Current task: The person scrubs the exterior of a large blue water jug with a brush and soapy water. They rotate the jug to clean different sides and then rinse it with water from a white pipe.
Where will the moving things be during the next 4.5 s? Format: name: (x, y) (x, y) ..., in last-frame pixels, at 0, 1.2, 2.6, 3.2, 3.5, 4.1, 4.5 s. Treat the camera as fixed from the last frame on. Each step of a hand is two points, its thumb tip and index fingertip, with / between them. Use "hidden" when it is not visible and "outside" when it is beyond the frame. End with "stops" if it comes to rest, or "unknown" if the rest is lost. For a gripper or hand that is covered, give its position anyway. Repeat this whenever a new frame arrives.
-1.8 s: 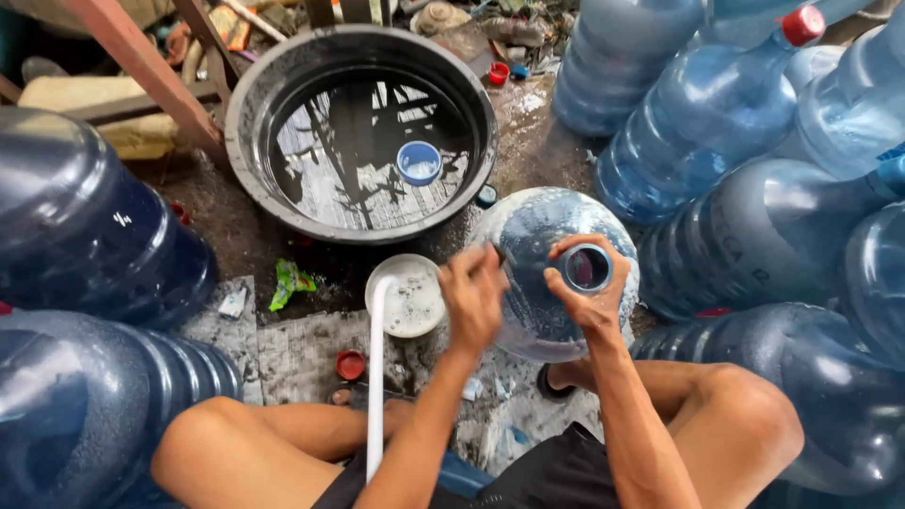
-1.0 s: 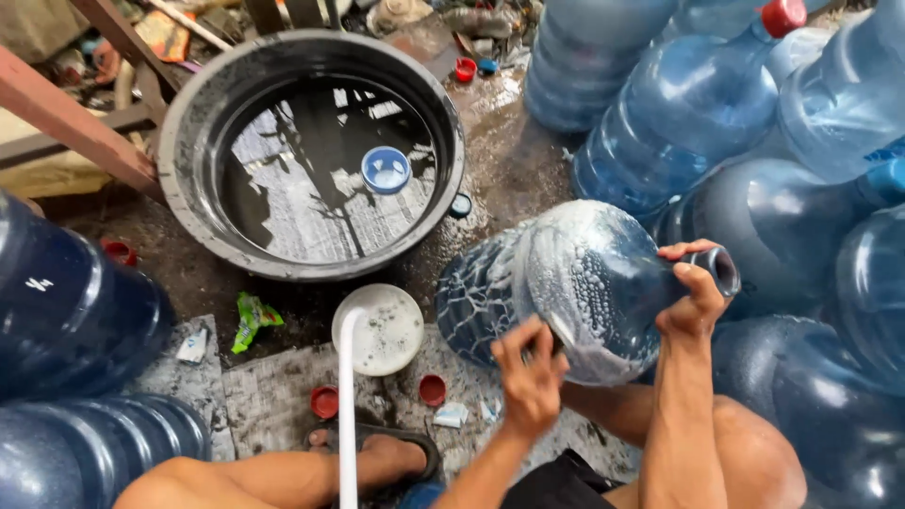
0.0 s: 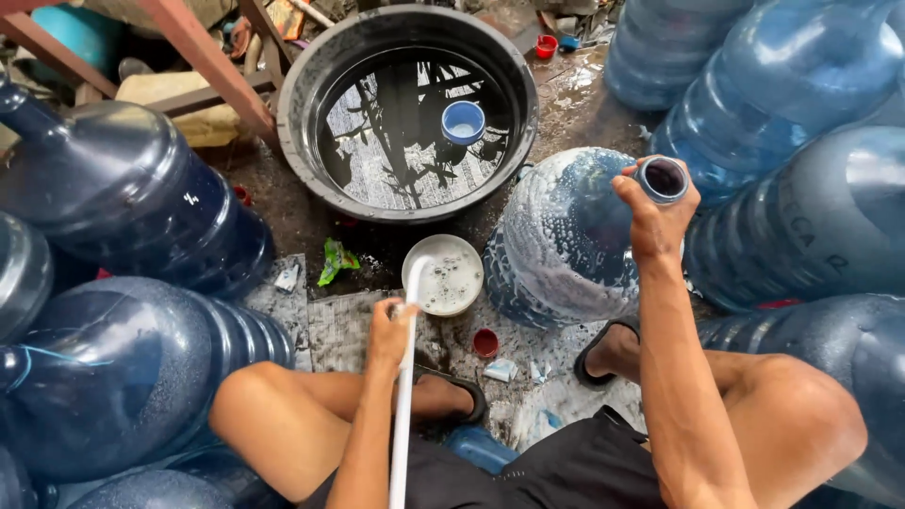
soapy blue water jug with red label: (568, 238) (625, 246) (575, 286) (587, 290) (585, 295) (587, 320) (590, 315)
small dark scrubbing sponge: (397, 310) (410, 211) (378, 293) (521, 304) (544, 317) (531, 311) (537, 307)
long white pipe brush with blue bristles: (404, 382) (343, 308) (404, 302) stops
left hand: (423, 315)/(400, 303) (437, 261)/(421, 215) (384, 280)/(346, 233) (524, 294)/(495, 269) (563, 325)/(527, 291) (540, 304)/(522, 268) (539, 296)/(521, 261)
right hand: (614, 177)/(639, 163) (696, 173)/(717, 165) (611, 135)/(617, 145) (657, 152)/(661, 161) (680, 174)/(679, 185) (692, 221)/(701, 220) (709, 220)/(716, 218)

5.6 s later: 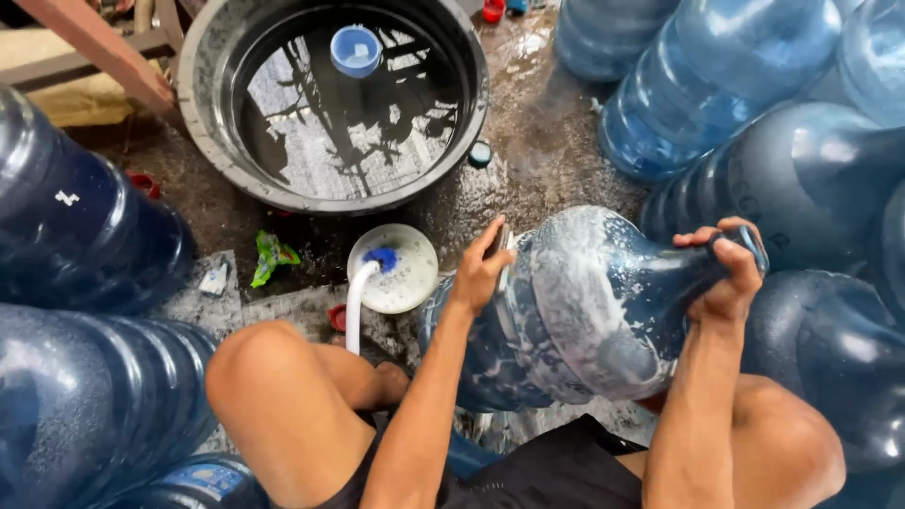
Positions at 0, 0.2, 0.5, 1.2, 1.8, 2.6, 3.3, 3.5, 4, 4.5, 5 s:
soapy blue water jug with red label: (563, 308) (575, 293) (577, 277) (580, 259) (598, 288) (564, 269) (583, 285) (582, 290) (573, 333) (565, 336) (587, 356)
small dark scrubbing sponge: (501, 250) (529, 228) (524, 216) (566, 314) (567, 275) (501, 274) (502, 252) (480, 255) (417, 282) (436, 277) (462, 269)
left hand: (511, 253)/(503, 210) (541, 245)/(532, 200) (534, 223)/(522, 180) (577, 310)/(551, 270) (573, 280)/(559, 231) (493, 256)/(492, 235) (508, 246)/(489, 220) (481, 249)/(479, 236) (430, 275)/(421, 275) (430, 254)/(405, 276) (478, 264)/(438, 246)
right hand: (723, 244)/(726, 224) (753, 240)/(758, 236) (751, 224)/(755, 221) (755, 203)/(747, 213) (786, 277)/(786, 267) (745, 244)/(735, 256) (745, 321)/(769, 339) (729, 349)/(746, 355) (727, 458)/(738, 430) (753, 458)/(736, 433) (766, 450)/(748, 438)

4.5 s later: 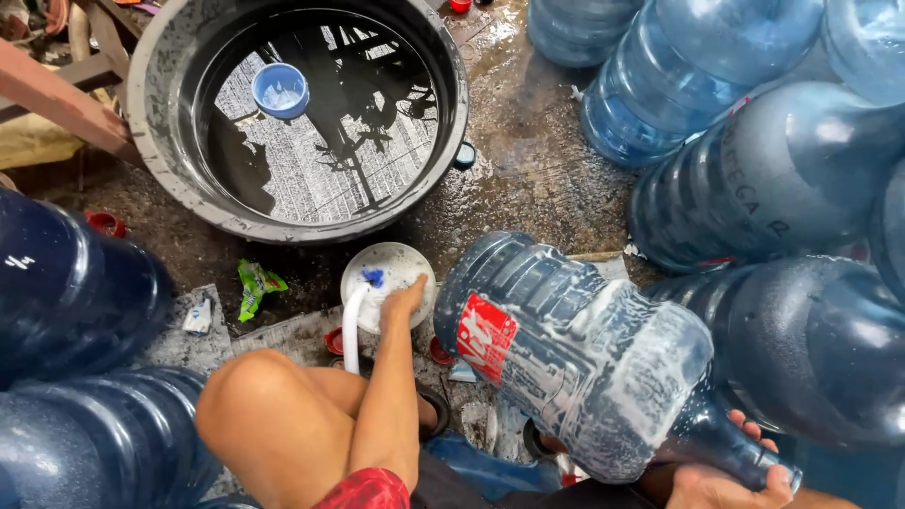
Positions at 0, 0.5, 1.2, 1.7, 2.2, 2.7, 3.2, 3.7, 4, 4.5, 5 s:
soapy blue water jug with red label: (577, 353) (601, 371) (589, 371) (592, 381) (595, 347) (587, 241) (594, 226) (555, 278) (555, 273) (570, 266) (575, 269)
small dark scrubbing sponge: (435, 300) (464, 296) (459, 281) (540, 307) (450, 314) (482, 316) (473, 306) (475, 327) (470, 316) (504, 333) (468, 293)
left hand: (424, 271)/(401, 294) (482, 293)/(435, 271) (491, 282)/(454, 265) (568, 313)/(529, 263) (468, 326)/(454, 284) (488, 322)/(467, 286) (484, 303)/(459, 269) (484, 328)/(457, 288) (481, 322)/(446, 290) (507, 328)/(490, 286) (489, 309)/(462, 275)
right hand: (786, 473)/(763, 444) (796, 460)/(774, 445) (776, 498)/(778, 474) (784, 474)/(778, 459) (806, 382)/(796, 363) (696, 141)/(701, 169) (712, 172)/(692, 175) (661, 223)/(660, 221) (541, 295)/(547, 262) stops

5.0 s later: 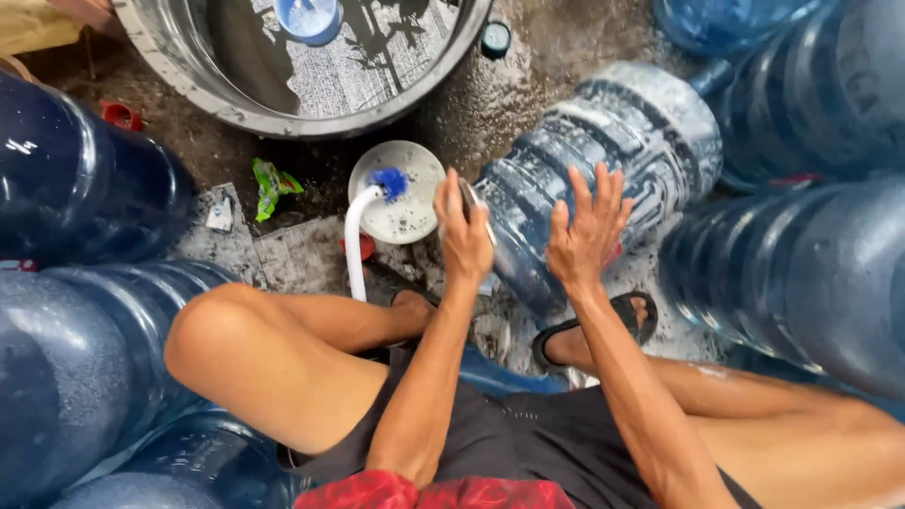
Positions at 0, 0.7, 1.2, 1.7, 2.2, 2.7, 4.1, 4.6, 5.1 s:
soapy blue water jug with red label: (601, 184) (602, 182) (588, 190) (593, 201) (593, 197) (611, 185) (595, 160) (599, 171) (595, 159)
small dark scrubbing sponge: (472, 205) (492, 236) (494, 263) (504, 259) (456, 212) (473, 228) (501, 232) (513, 237) (523, 272)
left hand: (494, 223)/(467, 184) (517, 237)/(520, 197) (517, 261)/(521, 225) (511, 255)/(522, 223) (467, 211)/(457, 172) (484, 227)/(466, 197) (513, 247)/(506, 200) (532, 238)/(523, 194) (534, 251)/(487, 223)
right hand: (559, 208)/(572, 175) (556, 201)/(550, 176) (563, 195)/(553, 171) (581, 225)/(571, 200) (618, 275)/(585, 269) (620, 262)/(657, 280) (553, 179)/(573, 135) (539, 180)/(554, 142) (544, 174)/(556, 137)

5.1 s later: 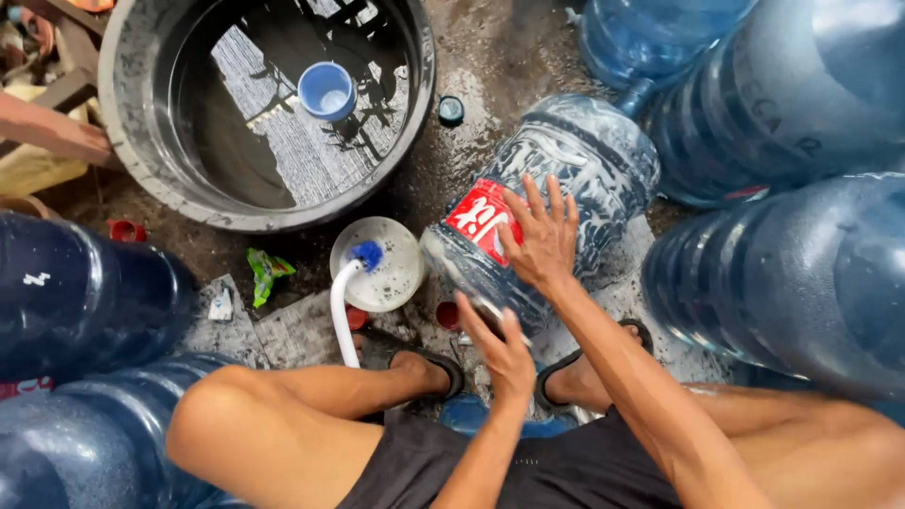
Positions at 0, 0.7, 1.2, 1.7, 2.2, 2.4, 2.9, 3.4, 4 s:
soapy blue water jug with red label: (544, 205) (540, 202) (532, 185) (532, 195) (539, 192) (531, 180) (532, 188) (517, 168) (511, 150)
small dark scrubbing sponge: (493, 320) (473, 300) (477, 295) (446, 234) (421, 198) (470, 271) (485, 305) (448, 244) (410, 188)
left hand: (500, 299)/(453, 279) (490, 287)/(447, 263) (493, 287)/(473, 256) (464, 241)/(430, 207) (440, 210)/(405, 173) (485, 272)/(458, 228) (498, 288)/(477, 260) (474, 249)/(445, 210) (439, 212)/(416, 169)
right hand: (501, 225)/(506, 191) (491, 208)/(499, 175) (480, 189)/(481, 162) (485, 190)/(477, 168) (491, 201)/(480, 173) (493, 197)/(481, 171) (483, 187)/(471, 166) (487, 180)/(469, 164) (533, 251)/(511, 256)

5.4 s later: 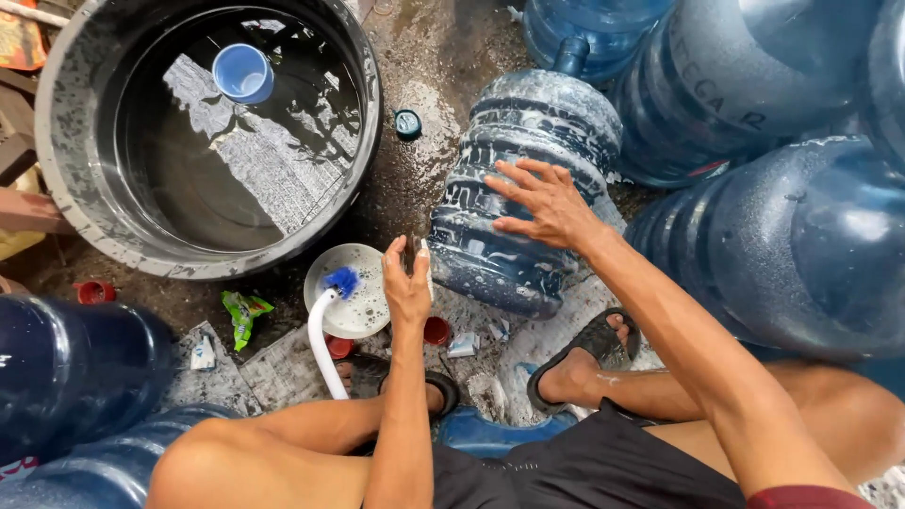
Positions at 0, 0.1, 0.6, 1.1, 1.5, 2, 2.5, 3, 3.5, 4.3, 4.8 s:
soapy blue water jug with red label: (520, 191) (521, 190) (521, 187) (517, 184) (502, 181) (518, 180) (512, 188) (476, 191) (512, 172) (501, 177) (480, 178)
small dark scrubbing sponge: (414, 257) (416, 258) (467, 275) (406, 230) (398, 242) (410, 218) (436, 247) (465, 277) (542, 260) (563, 268) (566, 239)
left hand: (424, 253)/(404, 237) (421, 258)/(402, 238) (483, 266)/(472, 239) (424, 236)/(398, 222) (412, 250)/(383, 239) (427, 229)/(412, 201) (495, 278)/(485, 233) (492, 302)/(450, 248) (505, 308)/(536, 225) (518, 294)/(532, 215) (511, 294)/(504, 216)
right hand: (492, 223)/(485, 179) (494, 209)/(480, 179) (503, 198)/(483, 174) (484, 189)/(464, 166) (479, 192)/(458, 170) (510, 203)/(487, 175) (498, 203)/(475, 180) (469, 262)/(451, 233) (548, 264)/(555, 234) (546, 262)/(573, 237) (544, 235)/(562, 220)

